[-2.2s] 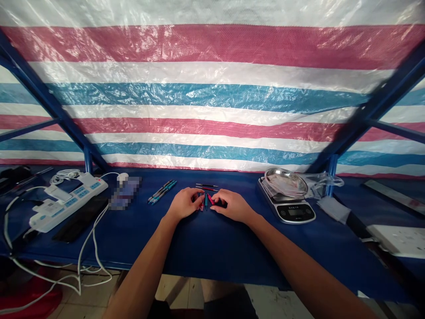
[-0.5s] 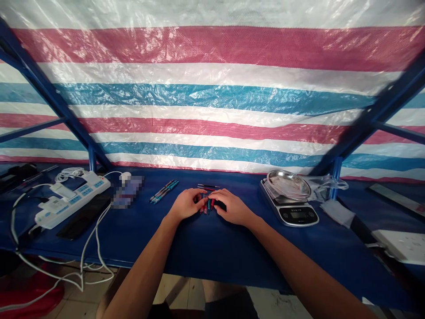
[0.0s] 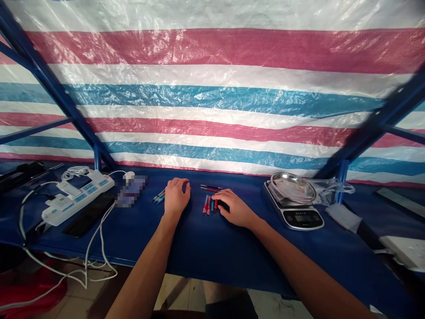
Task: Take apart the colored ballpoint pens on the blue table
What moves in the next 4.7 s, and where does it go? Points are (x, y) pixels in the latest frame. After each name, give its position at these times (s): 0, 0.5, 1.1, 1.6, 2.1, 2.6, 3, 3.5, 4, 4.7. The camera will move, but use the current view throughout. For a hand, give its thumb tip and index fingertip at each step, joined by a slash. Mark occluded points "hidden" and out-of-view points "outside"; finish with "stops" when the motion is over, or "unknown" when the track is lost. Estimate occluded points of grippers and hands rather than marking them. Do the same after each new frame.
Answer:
teal ballpoint pen: (161, 198) (177, 186) (177, 186) (180, 186) (210, 193) (210, 188) (211, 187) (211, 188) (211, 188) (221, 186)
left hand: (188, 184)/(189, 181) (178, 187)/(179, 182) (179, 185)/(178, 182) (181, 186)/(179, 187) (211, 196)/(213, 192) (208, 193)/(205, 184) (209, 191)/(207, 184) (210, 190)/(208, 186) (208, 189)/(207, 185) (201, 185)/(197, 182)
right hand: (222, 206)/(210, 199) (223, 204)/(211, 197) (220, 201)/(213, 196) (220, 201)/(214, 196) (220, 199)/(217, 189) (228, 187)/(226, 186) (226, 187)/(224, 192) (224, 190)/(223, 189) (224, 189)/(221, 192) (225, 189)/(228, 188)

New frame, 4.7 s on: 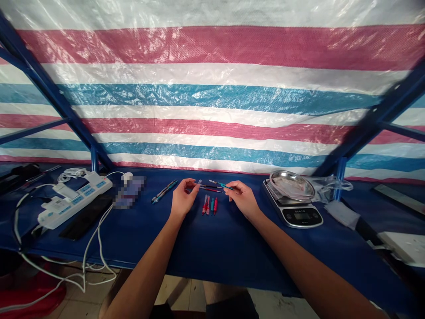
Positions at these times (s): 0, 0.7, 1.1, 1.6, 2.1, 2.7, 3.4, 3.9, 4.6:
teal ballpoint pen: (220, 185) (220, 187) (216, 187) (217, 187) (233, 183) (219, 197) (223, 200) (224, 198) (220, 200)
clear pen barrel with teal end: (198, 184) (202, 200) (202, 202) hidden hidden (203, 202) stops
left hand: (200, 185)/(196, 182) (202, 192)/(203, 190) (203, 190)/(202, 183) (207, 192)/(203, 183) (208, 193)/(203, 183) (200, 188)/(199, 179) (200, 188)/(199, 181) (201, 188)/(199, 182) (199, 193)/(203, 188)
right hand: (224, 188)/(227, 187) (224, 186)/(225, 185) (220, 188)/(221, 187) (223, 187)/(220, 185) (239, 179)/(239, 181) (226, 195)/(222, 195) (231, 195)/(226, 196) (232, 193)/(227, 193) (226, 207)/(220, 203)

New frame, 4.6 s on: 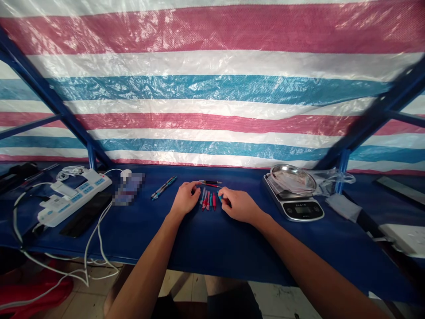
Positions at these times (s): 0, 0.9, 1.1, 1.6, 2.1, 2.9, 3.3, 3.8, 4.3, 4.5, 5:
teal ballpoint pen: (163, 187) (172, 179) (173, 180) (187, 183) (212, 191) (212, 185) (211, 186) (211, 187) (212, 186) (211, 187) (220, 185)
left hand: (199, 188)/(203, 184) (169, 183)/(169, 182) (171, 184)/(170, 183) (187, 184)/(188, 184) (211, 193)/(214, 191) (207, 187)/(205, 183) (208, 186)/(209, 183) (209, 187)/(209, 184) (209, 187)/(209, 184) (208, 187)/(209, 184) (202, 183)/(199, 181)
right hand: (226, 202)/(220, 198) (222, 195)/(216, 193) (221, 196)/(217, 193) (221, 196)/(217, 192) (219, 193)/(215, 189) (220, 190)/(219, 187) (221, 188)/(220, 195) (222, 188)/(219, 188) (221, 190)/(221, 188) (221, 190)/(220, 183) (223, 188)/(225, 187)

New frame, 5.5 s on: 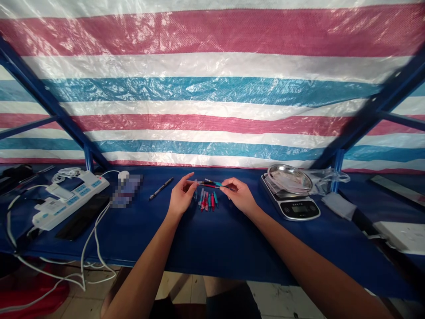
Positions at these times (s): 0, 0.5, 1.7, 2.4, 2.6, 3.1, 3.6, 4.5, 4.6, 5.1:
teal ballpoint pen: (218, 184) (218, 185) (219, 197) stops
black ballpoint pen: (161, 189) (161, 189) (161, 189) (161, 189) (161, 189) (161, 189) (168, 183) (207, 185) (203, 184) (201, 183)
clear pen barrel with teal end: (195, 191) (199, 197) (196, 201) stops
left hand: (197, 182)/(193, 173) (203, 187)/(203, 184) (195, 180)/(194, 178) (197, 181)/(196, 177) (191, 177)/(191, 174) (183, 178)/(182, 176) (168, 187)/(172, 179) (205, 190)/(211, 182) (204, 187)/(205, 177) (204, 184)/(203, 180)
right hand: (221, 187)/(224, 187) (220, 188)/(222, 187) (218, 192)/(220, 189) (218, 189)/(215, 190) (220, 186)/(216, 187) (224, 180)/(220, 181) (224, 182)/(221, 181) (216, 188)/(214, 185) (217, 186)/(217, 183) (219, 184)/(218, 184)

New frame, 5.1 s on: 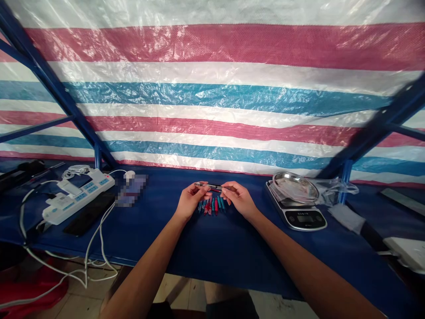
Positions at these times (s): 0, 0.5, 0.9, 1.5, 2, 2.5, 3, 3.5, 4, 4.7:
black ballpoint pen: (212, 187) (214, 188) (213, 187) (214, 188) (215, 189) (218, 189) (220, 189) (221, 189) (221, 192) (236, 194)
clear pen barrel with black end: hidden hidden hidden hidden hidden hidden (196, 186) (193, 188) (195, 194) (197, 204)
left hand: (209, 188)/(208, 184) (209, 188)/(208, 186) (207, 187)/(207, 185) (209, 188)/(209, 186) (208, 190)/(208, 186) (209, 191)/(208, 187) (203, 186)/(199, 185) (197, 188)/(196, 180) (202, 192)/(202, 189) (191, 182)/(189, 181)
right hand: (223, 189)/(222, 188) (223, 188)/(223, 189) (223, 189)/(222, 188) (225, 186)/(221, 190) (225, 187)/(220, 188) (223, 191)/(220, 188) (225, 190)/(226, 189) (224, 189)/(226, 189) (221, 193)/(222, 192) (231, 193)/(232, 191)

